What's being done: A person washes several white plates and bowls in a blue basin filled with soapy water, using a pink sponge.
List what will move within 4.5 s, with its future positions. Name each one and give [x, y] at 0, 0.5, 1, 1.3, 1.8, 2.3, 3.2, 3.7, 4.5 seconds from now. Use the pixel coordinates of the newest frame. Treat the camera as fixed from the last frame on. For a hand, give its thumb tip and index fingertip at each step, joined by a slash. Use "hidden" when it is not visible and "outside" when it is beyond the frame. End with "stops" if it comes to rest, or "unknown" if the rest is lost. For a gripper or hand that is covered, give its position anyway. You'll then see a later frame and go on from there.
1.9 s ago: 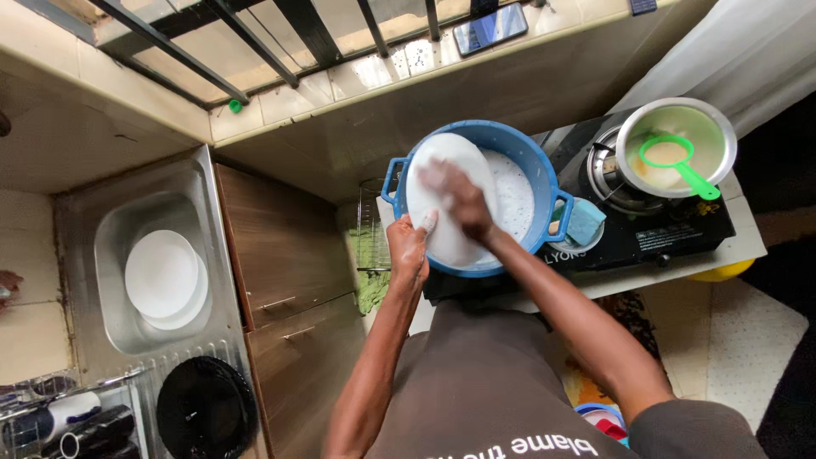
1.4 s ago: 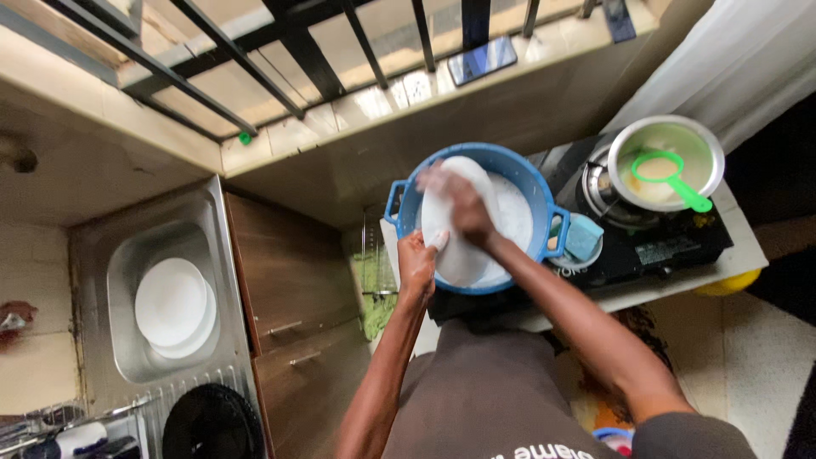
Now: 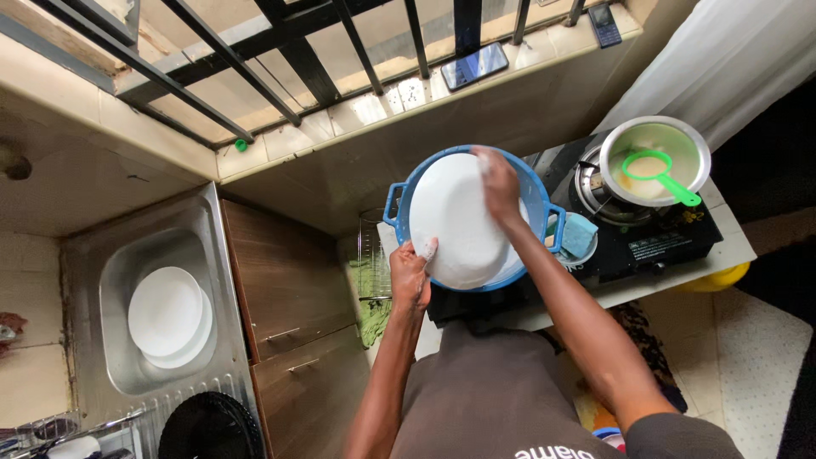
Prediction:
white plate: [460, 221] [455, 210] [432, 203] [455, 211] [458, 218] [467, 221] [498, 216] [475, 213] [446, 206]
left hand: [438, 240]/[433, 234] [430, 235]/[428, 232] [403, 239]/[404, 234] [429, 239]/[426, 233] [434, 237]/[429, 231] [448, 241]/[441, 233] [532, 281]/[526, 254] [433, 196]/[423, 179] [399, 210]/[405, 217]
right hand: [481, 160]/[467, 151] [433, 241]/[437, 209] [452, 257]/[440, 231] [423, 218]/[408, 197] [482, 168]/[474, 152] [464, 168]/[451, 153] [540, 208]/[549, 181] [531, 237]/[506, 178] [482, 187]/[484, 184]

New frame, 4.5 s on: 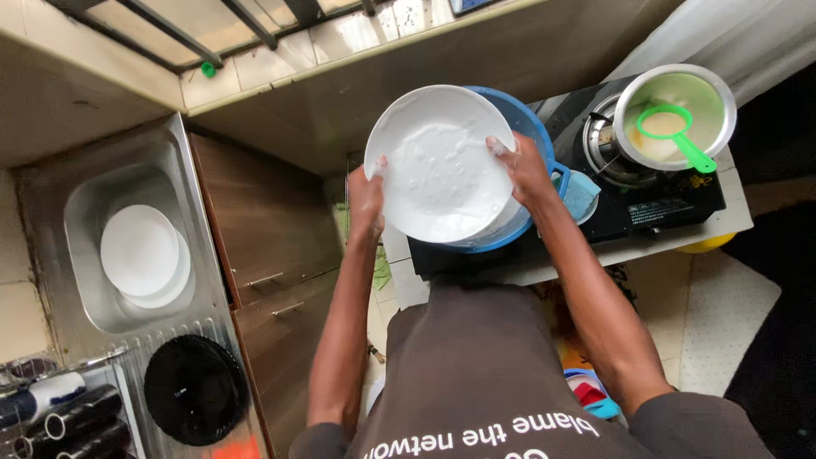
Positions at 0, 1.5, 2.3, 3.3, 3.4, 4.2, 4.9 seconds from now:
white plate: [441, 163] [430, 187] [436, 175] [439, 195] [439, 196] [426, 194] [445, 172]
left hand: [388, 164]/[394, 172] [395, 200]/[386, 187] [407, 194]/[396, 178] [398, 193]/[392, 184] [400, 192]/[394, 183] [394, 206]/[383, 189] [411, 183]/[397, 170]
right hand: [483, 144]/[485, 139] [469, 144]/[474, 139] [447, 216]/[424, 205] [446, 156]/[430, 156] [444, 164]/[428, 162] [471, 120]/[445, 130] [463, 242]/[454, 225]

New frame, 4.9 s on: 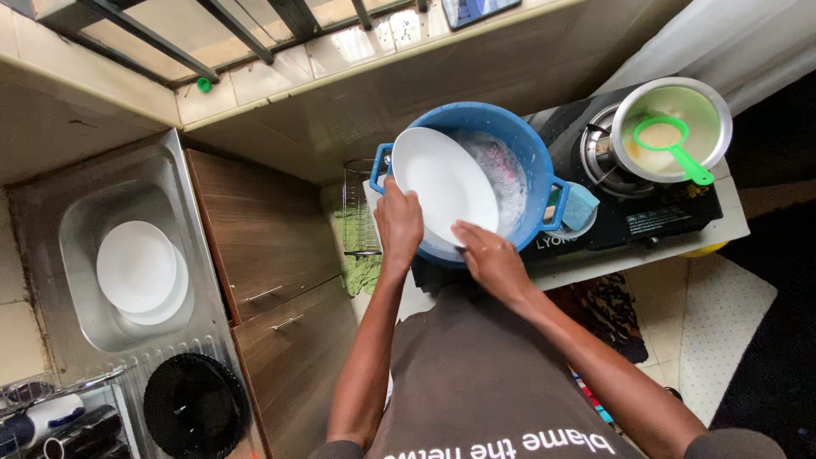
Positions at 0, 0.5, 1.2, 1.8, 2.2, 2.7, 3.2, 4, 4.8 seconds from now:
white plate: [445, 186] [474, 166] [510, 144] [469, 180] [440, 176] [421, 189] [433, 206] [434, 187] [439, 189]
left hand: [411, 199]/[396, 184] [416, 150]/[427, 157] [427, 161]/[442, 175] [446, 187]/[440, 185] [423, 185]/[415, 179] [397, 188]/[391, 187] [410, 201]/[405, 201] [415, 194]/[410, 193] [418, 199]/[413, 199]
right hand: [463, 256]/[454, 239] [499, 204]/[503, 203] [566, 164]/[571, 157] [493, 170]/[489, 162] [451, 122]/[438, 118] [463, 184]/[460, 187] [460, 136]/[447, 144] [492, 188]/[484, 183] [420, 218]/[414, 193]

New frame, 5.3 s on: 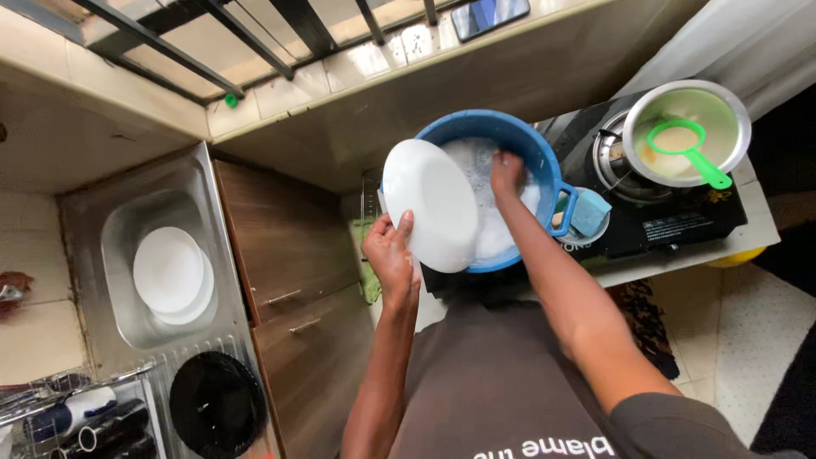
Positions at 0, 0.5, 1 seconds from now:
white plate: [430, 205] [446, 192] [446, 183]
left hand: [411, 217]/[405, 217] [429, 201]/[425, 204] [426, 201]/[420, 200]
right hand: [488, 145]/[488, 149] [456, 209]/[453, 191] [488, 201]/[492, 199]

